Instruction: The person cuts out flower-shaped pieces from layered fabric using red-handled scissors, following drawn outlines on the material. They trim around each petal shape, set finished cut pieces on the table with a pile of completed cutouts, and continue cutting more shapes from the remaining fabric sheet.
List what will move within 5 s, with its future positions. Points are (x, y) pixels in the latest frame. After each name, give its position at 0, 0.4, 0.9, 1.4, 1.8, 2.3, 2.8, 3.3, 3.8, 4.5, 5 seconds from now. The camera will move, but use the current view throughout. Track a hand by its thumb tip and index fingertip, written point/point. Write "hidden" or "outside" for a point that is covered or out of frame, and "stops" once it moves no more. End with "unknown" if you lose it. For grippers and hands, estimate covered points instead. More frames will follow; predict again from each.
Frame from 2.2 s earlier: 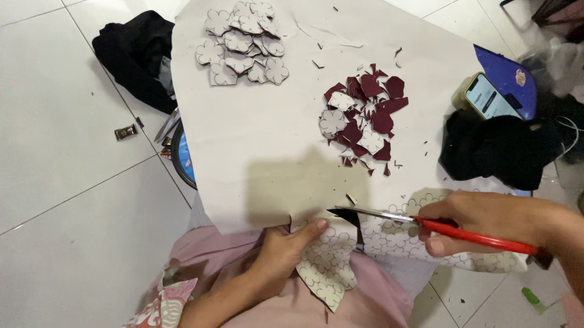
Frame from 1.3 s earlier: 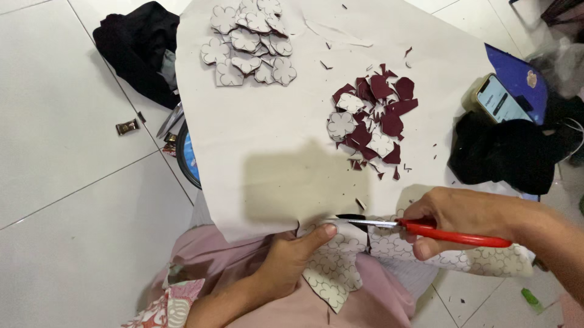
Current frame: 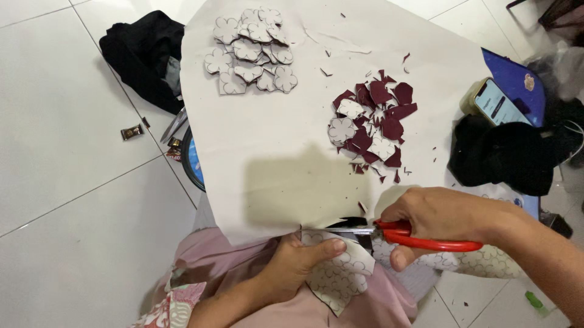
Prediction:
red-handled scissors: (391, 234) (385, 236) (375, 242) (470, 231) (532, 174) (572, 138) (583, 156) outside (513, 68) (488, 111) (446, 110)
small fabric piece with flower outlines: (338, 269) (339, 273) (340, 278) (277, 297) (140, 109) (176, 58) (175, 66) (182, 79) (218, 80) (412, 136) (403, 110)
large white fabric sheet: (315, 135) (315, 135) (315, 135) (315, 135) (315, 135) (318, 116) (328, 107) (355, 45) stops
left hand: (339, 245)/(343, 230) (341, 252)/(345, 238) (342, 262)/(349, 250) (305, 322)/(299, 316) (141, 25)/(154, 50) (189, 9)/outside (179, 12)/outside (216, 51)/(217, 17) (239, 19)/outside (475, 27)/(444, 5) (402, 91)/(407, 83)
right hand: (394, 272)/(423, 241) (386, 274)/(410, 248) (378, 269)/(393, 258) (535, 250)/(442, 249) outside/(566, 129) (557, 143)/(563, 141) (558, 156)/(556, 160) outside (467, 85)/(467, 82) (427, 135)/(427, 116) (425, 132)/(434, 112)

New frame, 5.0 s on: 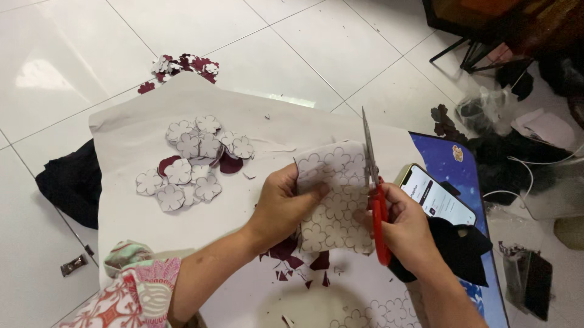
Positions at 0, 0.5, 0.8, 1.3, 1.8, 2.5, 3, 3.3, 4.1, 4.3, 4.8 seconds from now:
red-handled scissors: (376, 190) (411, 190) (430, 187) (438, 188) (493, 184) (426, 200) (429, 196) (441, 205) (453, 207) (455, 207) (423, 212)
small fabric piece with flower outlines: (336, 199) (343, 198) (349, 204) (346, 217) (343, 146) (359, 164) (339, 197) (350, 205) (348, 225) (348, 229) (287, 123)
left hand: (326, 190)/(331, 179) (304, 153)/(326, 187) (320, 205)/(327, 195) (327, 210)/(346, 204) (311, 171)/(319, 149) (339, 213)/(342, 171) (335, 211)/(340, 182) (331, 223)/(347, 197) (322, 250)/(343, 220) (325, 259)/(335, 245) (318, 171)/(324, 158)
right hand: (362, 213)/(367, 191) (385, 216)/(385, 193) (402, 210)/(401, 185) (401, 203)/(405, 181) (465, 198)/(442, 178) (374, 223)/(380, 209) (384, 218)/(385, 206) (384, 219)/(393, 205) (388, 212)/(403, 200) (392, 211)/(406, 195) (416, 229)/(391, 212)

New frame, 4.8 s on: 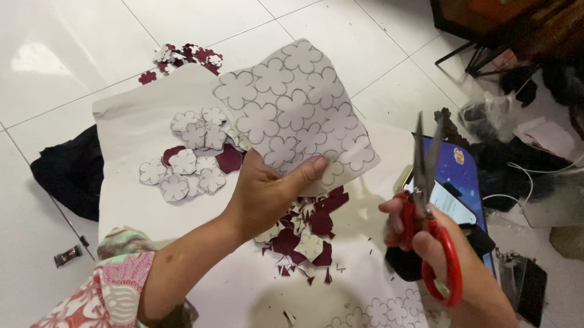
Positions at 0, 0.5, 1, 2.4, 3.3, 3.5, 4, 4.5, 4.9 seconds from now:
red-handled scissors: (423, 211) (387, 236) (382, 238) (386, 231) (397, 231) (399, 231) (393, 228) (393, 227) (384, 229)
small fabric piece with flower outlines: (294, 117) (294, 116) (301, 127) (309, 127) (318, 134) (320, 134) (317, 132) (314, 130) (313, 129)
left hand: (323, 166)/(328, 153) (337, 177)/(337, 157) (346, 188)/(347, 172) (345, 189)/(341, 154) (337, 191)/(341, 158) (338, 191)/(343, 159) (337, 188)/(343, 159) (334, 187)/(335, 146) (337, 188)/(334, 153)
right hand: (416, 227)/(391, 211) (397, 263)/(357, 219) (399, 273)/(347, 223) (421, 267)/(377, 241) (441, 264)/(390, 243) (444, 263)/(395, 245) (436, 258)/(389, 243) (435, 259)/(385, 246) (371, 228)/(370, 247)

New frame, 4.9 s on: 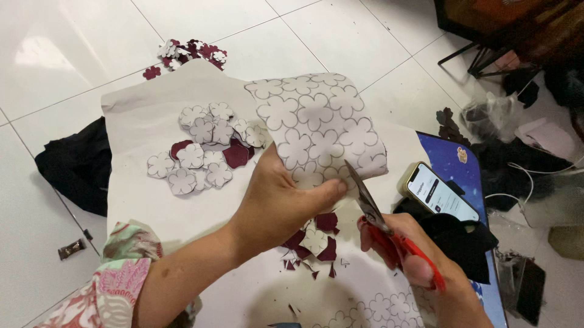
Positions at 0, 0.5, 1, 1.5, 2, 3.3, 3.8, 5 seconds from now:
red-handled scissors: (385, 228) (379, 228) (367, 228) (368, 228) (374, 231) (374, 230) (380, 227) (367, 228)
small fabric piece with flower outlines: (319, 128) (324, 135) (313, 134) (313, 139) (322, 147) (315, 142) (322, 138) (321, 137)
left hand: (343, 186)/(340, 151) (347, 189)/(345, 157) (342, 175)/(345, 157) (343, 178)/(347, 166) (350, 184)/(350, 164) (345, 186)/(347, 168) (345, 185)/(342, 156) (338, 174)/(338, 153)
right hand: (373, 227)/(371, 245) (365, 222)/(360, 247) (419, 257)/(342, 246) (368, 241)/(341, 248) (388, 242)/(343, 248) (358, 230)/(351, 245) (369, 231)/(360, 241) (411, 249)/(343, 245)

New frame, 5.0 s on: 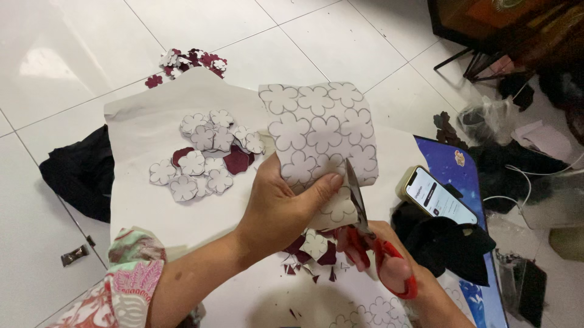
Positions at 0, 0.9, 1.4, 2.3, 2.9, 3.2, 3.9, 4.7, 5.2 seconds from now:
red-handled scissors: (367, 232) (372, 235) (376, 232) (378, 225) (370, 232) (368, 233) (365, 235) (365, 236) (360, 234)
small fabric piece with flower outlines: (320, 144) (322, 147) (324, 148) (333, 150) (329, 153) (325, 154) (318, 157) (324, 163) (321, 163)
left hand: (337, 179)/(337, 159) (343, 188)/(341, 163) (342, 191)/(340, 163) (336, 190)/(334, 155) (339, 185)/(340, 159) (339, 186)/(340, 161) (341, 187)/(340, 169) (344, 196)/(346, 175) (332, 184)/(333, 165)
right hand: (410, 254)/(343, 249) (399, 252)/(349, 252) (359, 229)/(351, 243) (387, 236)/(367, 242) (425, 262)/(353, 245) (425, 259)/(347, 254) (393, 248)/(341, 254) (403, 264)/(347, 258) (410, 268)/(339, 253)

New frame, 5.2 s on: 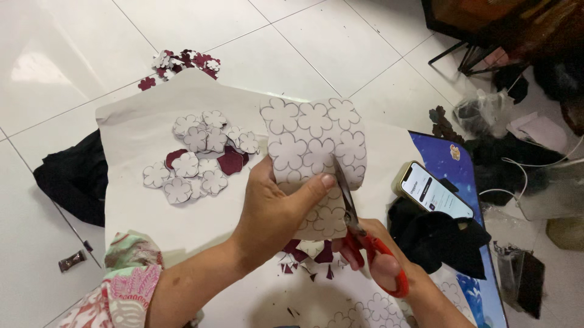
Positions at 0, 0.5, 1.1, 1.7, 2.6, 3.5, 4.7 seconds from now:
small fabric piece with flower outlines: (316, 159) (316, 164) (312, 163) (310, 166) (316, 171) (319, 178) (315, 167)
right hand: (407, 261)/(337, 249) (387, 251)/(343, 253) (383, 251)/(337, 252) (382, 259)/(327, 250) (352, 223)/(353, 237) (419, 255)/(359, 250) (408, 246)/(351, 257)

